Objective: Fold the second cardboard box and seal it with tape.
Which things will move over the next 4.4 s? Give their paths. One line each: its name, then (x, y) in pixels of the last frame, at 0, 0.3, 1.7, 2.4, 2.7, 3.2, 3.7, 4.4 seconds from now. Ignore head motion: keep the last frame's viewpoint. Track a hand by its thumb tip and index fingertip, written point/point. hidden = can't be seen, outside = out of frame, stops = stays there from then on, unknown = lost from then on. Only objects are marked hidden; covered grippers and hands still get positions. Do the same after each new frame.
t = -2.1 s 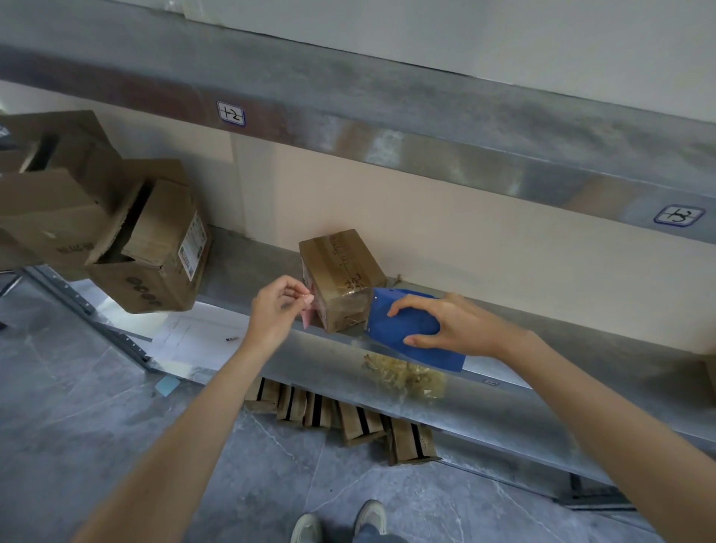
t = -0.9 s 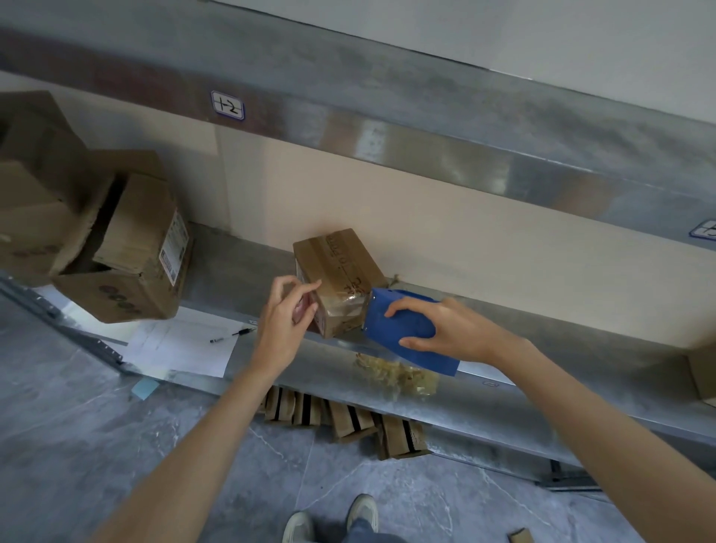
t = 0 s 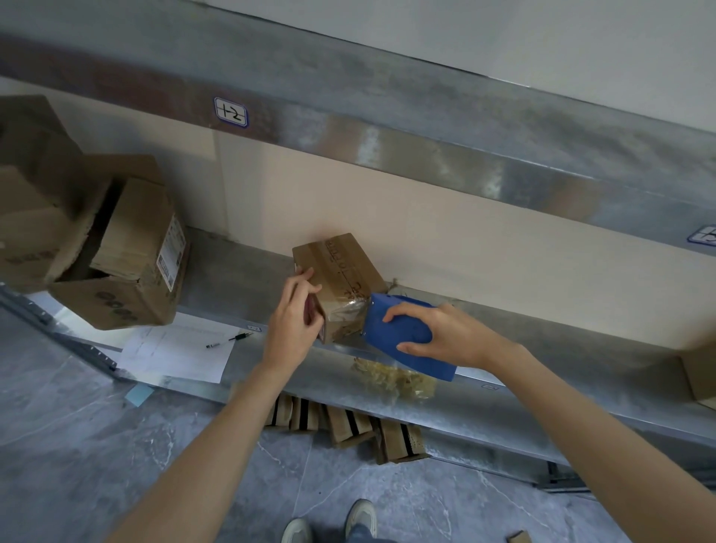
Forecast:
blue tape dispenser: (408, 335) (407, 334) (410, 334) (404, 337) (392, 332) (397, 332) (426, 326) (448, 321)
left hand: (321, 311)/(318, 292) (324, 320)/(318, 292) (319, 305)/(317, 292) (331, 327)/(322, 284) (321, 327)/(319, 283) (327, 327)/(319, 285) (330, 327)/(323, 289) (335, 329)/(326, 290)
right hand: (399, 341)/(385, 319) (397, 340)/(385, 319) (398, 342)/(385, 319) (392, 345)/(378, 321) (377, 352)/(365, 316) (393, 347)/(375, 324) (422, 340)/(399, 318) (441, 335)/(423, 313)

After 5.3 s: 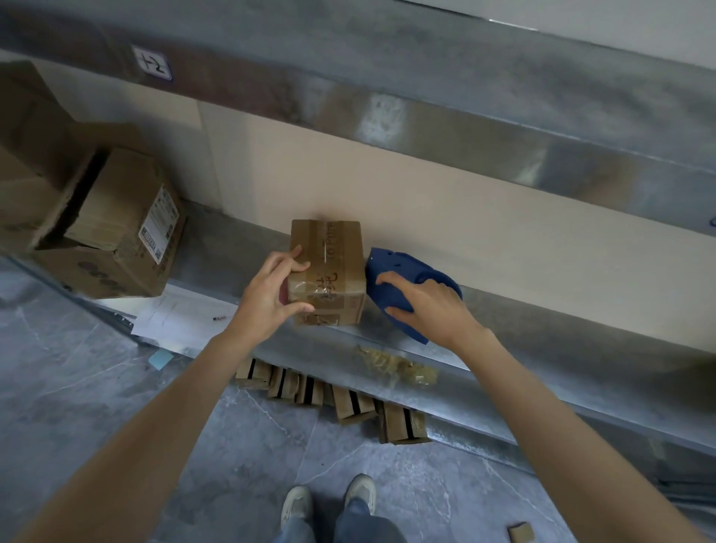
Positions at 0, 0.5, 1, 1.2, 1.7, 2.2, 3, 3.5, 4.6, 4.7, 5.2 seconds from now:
blue tape dispenser: (409, 292) (404, 298) (408, 295) (408, 282) (407, 282) (417, 276) stops
left hand: (317, 309)/(309, 269) (316, 308)/(308, 268) (317, 307)/(309, 266) (318, 309)/(310, 267) (317, 308)/(309, 265) (315, 300)/(308, 262) (314, 284)/(306, 255) (292, 275)/(303, 255) (289, 281)/(304, 255) (289, 280)/(302, 255) (295, 280)/(303, 256)
right hand: (390, 301)/(381, 273) (388, 305)/(389, 260) (396, 305)/(393, 261) (395, 296)/(388, 266) (401, 294)/(397, 251) (339, 305)/(340, 252) (332, 283)/(341, 246) (356, 274)/(349, 253) (370, 279)/(351, 255) (369, 279)/(351, 256) (364, 277)/(351, 257)

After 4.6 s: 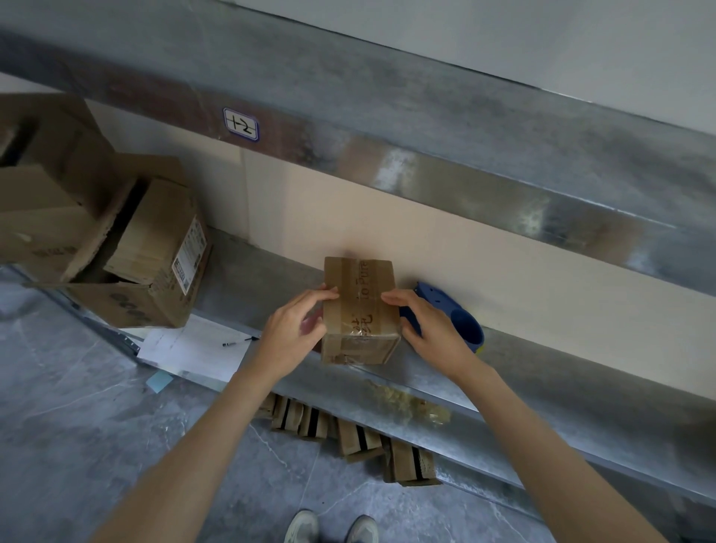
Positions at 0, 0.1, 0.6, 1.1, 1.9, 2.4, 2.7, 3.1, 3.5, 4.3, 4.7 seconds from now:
small brown cardboard box: (360, 310) (360, 310) (359, 310) (359, 310) (335, 310) (328, 308) (332, 308) (332, 311) (334, 311) (347, 308) (348, 308)
blue tape dispenser: (445, 317) (445, 317) (445, 317) (445, 317) (445, 317) (445, 317) (445, 317) (445, 317) (445, 317) (433, 325) (437, 325)
left hand: (321, 321)/(338, 295) (321, 320)/(336, 295) (328, 320)/(338, 296) (338, 321)/(338, 295) (307, 327)/(298, 288) (331, 345)/(299, 294) (320, 340)/(302, 297) (300, 321)/(297, 297) (327, 319)/(300, 279) (332, 317)/(310, 282) (330, 318)/(310, 283)
right hand: (403, 322)/(385, 297) (402, 321)/(385, 298) (397, 320)/(385, 299) (381, 321)/(381, 296) (359, 342)/(356, 311) (343, 337)/(346, 301) (365, 332)/(360, 288) (358, 343)/(362, 305) (358, 353)/(357, 300) (426, 319)/(431, 292) (430, 343)/(428, 299)

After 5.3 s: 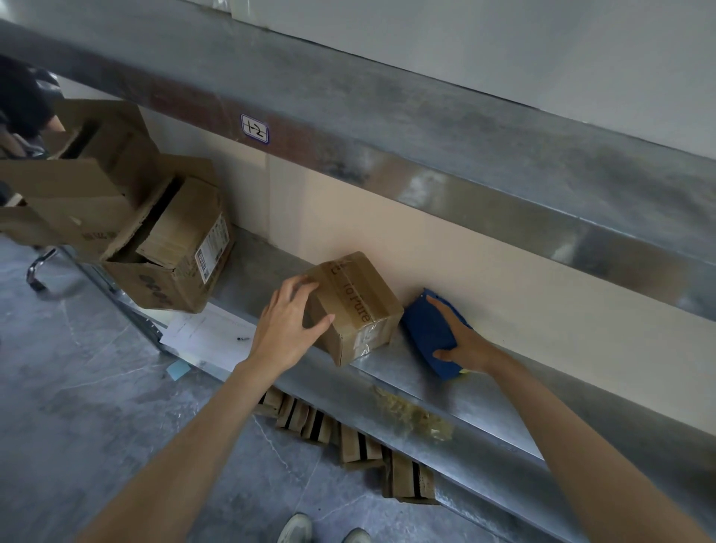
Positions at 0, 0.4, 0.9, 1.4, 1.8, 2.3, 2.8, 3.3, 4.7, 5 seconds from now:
blue tape dispenser: (436, 334) (440, 335) (442, 336) (448, 347) (430, 366) (410, 404) (403, 418) (403, 424) (393, 409) (429, 394)
left hand: (332, 313)/(317, 283) (326, 322)/(312, 295) (313, 330)/(302, 303) (321, 334)/(317, 308) (334, 330)/(341, 309) (348, 343)/(368, 331) (345, 346)/(355, 347) (349, 357)/(363, 355) (328, 353)/(338, 348) (294, 329)/(293, 325)
right hand: (435, 353)/(429, 297) (434, 347)/(429, 293) (432, 346)/(426, 326) (439, 337)/(435, 323) (413, 364)/(410, 327) (396, 407)/(375, 372) (384, 432)/(365, 383) (388, 431)/(367, 390) (380, 414)/(363, 374) (415, 400)/(399, 361)

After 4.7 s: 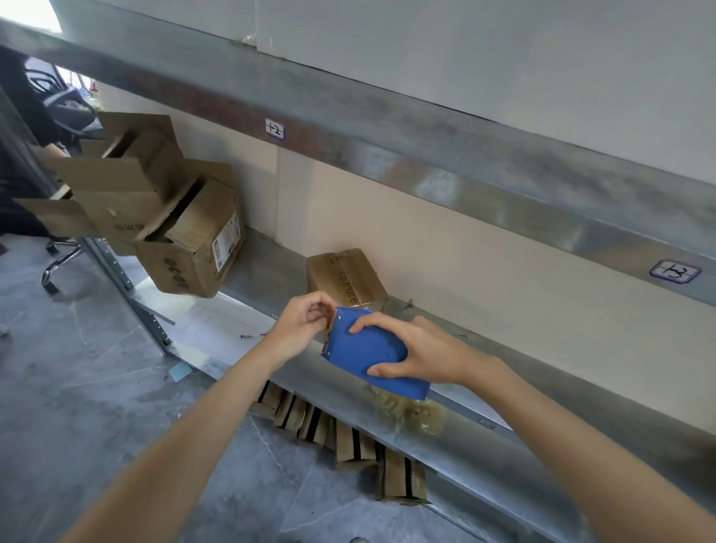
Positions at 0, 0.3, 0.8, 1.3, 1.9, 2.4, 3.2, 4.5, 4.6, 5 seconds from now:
small brown cardboard box: (346, 287) (346, 287) (346, 287) (346, 287) (346, 287) (344, 287) (342, 286) (356, 296) stops
blue tape dispenser: (377, 352) (407, 343) (407, 342) (406, 344) (401, 342) (400, 343) (397, 338) (392, 345) (395, 344) (403, 343)
left hand: (326, 324)/(334, 317) (297, 302)/(296, 298) (314, 308)/(307, 303) (320, 309)/(324, 280) (321, 303)/(325, 290) (324, 309)/(326, 290) (332, 317)/(327, 287) (344, 334)/(341, 289) stops
right hand: (367, 365)/(354, 331) (398, 357)/(385, 323) (395, 353)/(383, 320) (394, 352)/(383, 323) (389, 351)/(381, 319) (388, 351)/(380, 320) (386, 350)/(377, 316) (382, 352)/(366, 325) (384, 353)/(369, 325) (395, 354)/(379, 324)

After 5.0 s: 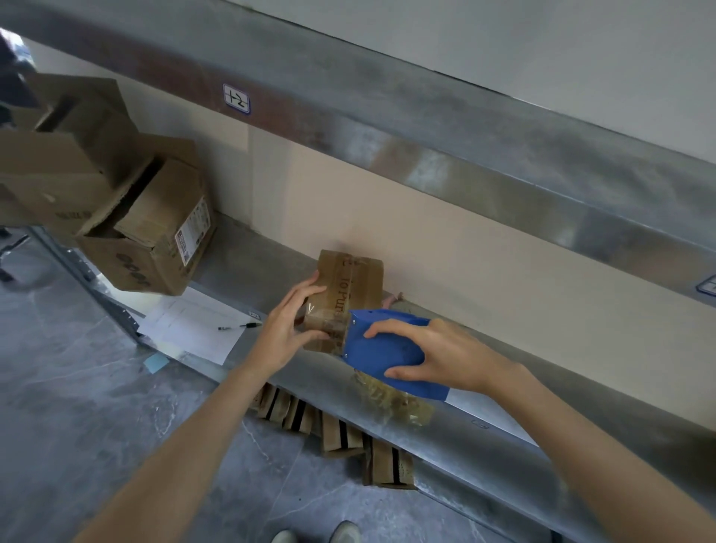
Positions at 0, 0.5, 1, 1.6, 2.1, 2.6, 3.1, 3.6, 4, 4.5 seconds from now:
blue tape dispenser: (396, 353) (452, 336) (487, 344) (440, 342) (417, 329) (413, 316) (416, 321) (426, 322) stops
left hand: (329, 334)/(326, 287) (331, 332)/(327, 286) (331, 333)/(327, 291) (331, 334)/(327, 291) (332, 334)/(325, 292) (333, 333)/(324, 291) (333, 333)/(323, 290) (334, 332)/(328, 288) (328, 324)/(327, 290) (317, 304)/(325, 290)
right hand: (387, 364)/(368, 331) (413, 359)/(396, 325) (444, 365)/(429, 331) (406, 347)/(395, 314) (403, 330)/(411, 304) (403, 326)/(410, 293) (402, 332)/(405, 293) (381, 327)/(391, 276) (362, 324)/(366, 287) (379, 305)/(372, 282)

